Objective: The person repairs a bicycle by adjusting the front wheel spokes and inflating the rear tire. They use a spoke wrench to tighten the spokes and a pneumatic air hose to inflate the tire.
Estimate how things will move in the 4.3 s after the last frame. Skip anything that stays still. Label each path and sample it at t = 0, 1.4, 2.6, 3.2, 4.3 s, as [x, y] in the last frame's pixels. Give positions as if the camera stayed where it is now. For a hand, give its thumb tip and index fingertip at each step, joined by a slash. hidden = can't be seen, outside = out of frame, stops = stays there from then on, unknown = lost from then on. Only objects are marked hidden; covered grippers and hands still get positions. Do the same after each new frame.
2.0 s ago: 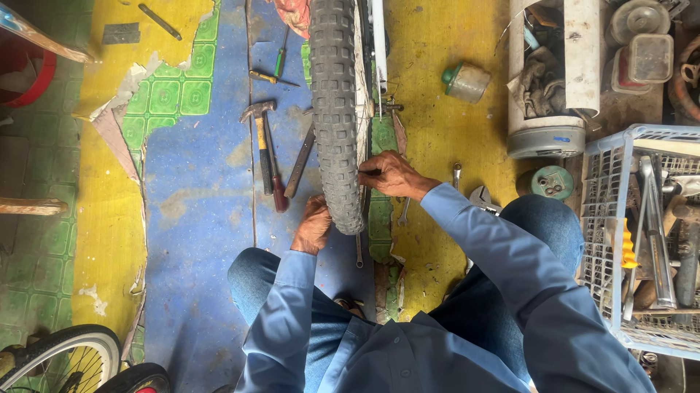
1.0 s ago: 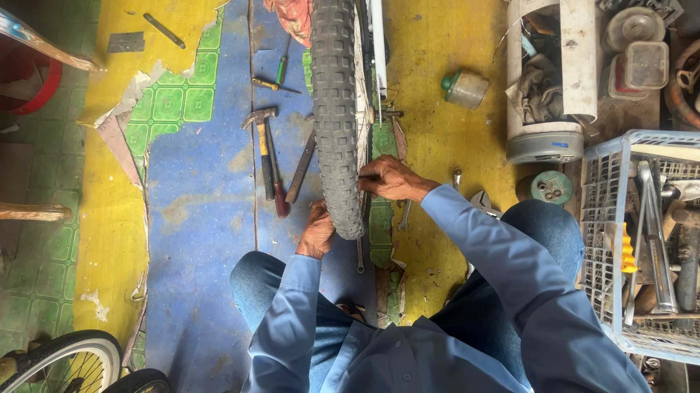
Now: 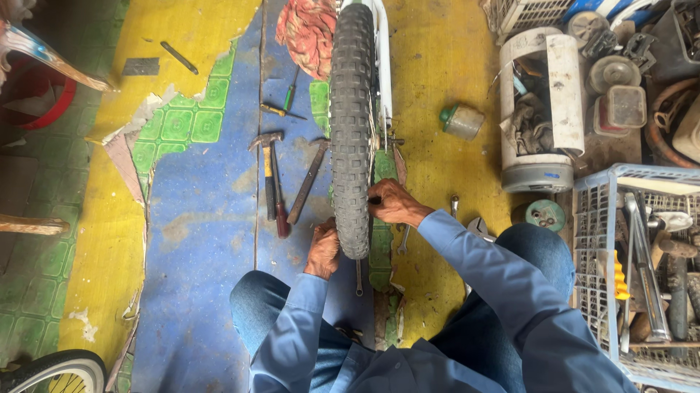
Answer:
small silver wrench: hidden hidden [314, 213] [79, 359] outside
small dark metal part: hidden [390, 188] [396, 113] [298, 153] outside
left hand: [349, 226]/[349, 220] [352, 224]/[360, 216] [331, 206]/[325, 200] [90, 344]/[111, 342] outside
right hand: [367, 205]/[364, 203] [400, 187]/[393, 190] [410, 98]/[398, 104] [295, 127]/[299, 140] outside

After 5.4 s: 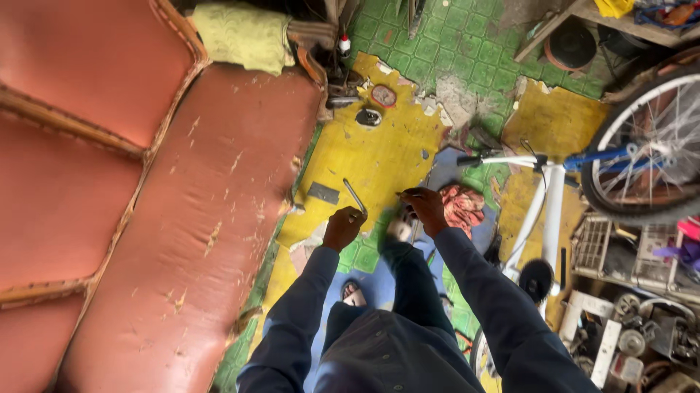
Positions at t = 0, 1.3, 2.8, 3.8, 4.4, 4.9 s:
small dark metal part: [405, 194] hidden outside outside outside hidden
left hand: [365, 216]/[360, 217] [369, 114]/[363, 114] outside outside outside outside
right hand: [405, 196]/[404, 194] [379, 98]/[384, 89] outside outside outside outside

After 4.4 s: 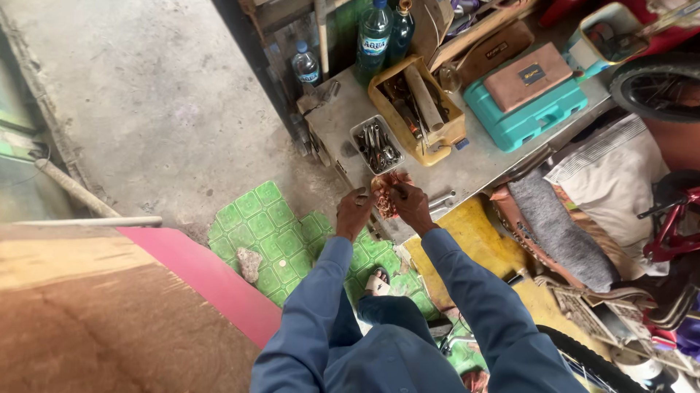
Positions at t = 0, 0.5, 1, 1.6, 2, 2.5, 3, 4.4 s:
small dark metal part: [396, 188] hidden hidden hidden [483, 177] [550, 358] outside outside
left hand: [378, 195]/[365, 191] [353, 163]/[354, 153] [344, 151]/[350, 139] [373, 106]/[373, 109] [471, 156]/[467, 157] [567, 348]/[557, 337] outside outside
right hand: [393, 190]/[393, 186] [374, 144]/[376, 143] [365, 140]/[370, 137] [388, 108]/[393, 110] [474, 181]/[476, 185] [544, 361]/[544, 361] outside outside

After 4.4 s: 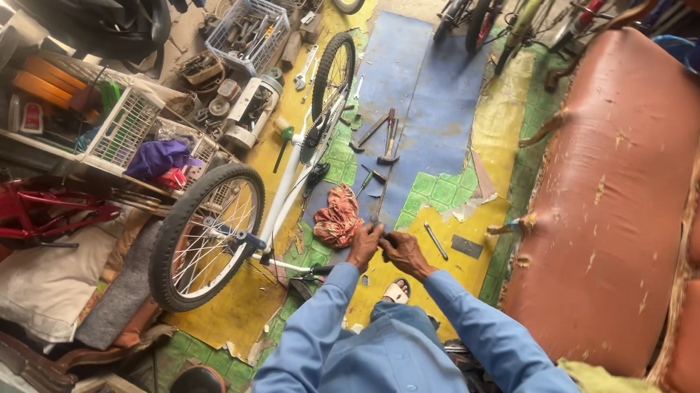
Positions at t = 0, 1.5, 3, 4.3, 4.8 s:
small silver wrench: hidden [392, 123] [415, 4] hidden [415, 62]
small dark metal part: [384, 240] [456, 78] outside [443, 2] outside
left hand: [383, 226]/[384, 236] [386, 104]/[388, 108] [422, 2]/[424, 7] [422, 22]/[425, 23] [407, 50]/[409, 69]
right hand: [380, 240]/[383, 246] [453, 75]/[456, 82] outside [447, 4]/[443, 6] outside

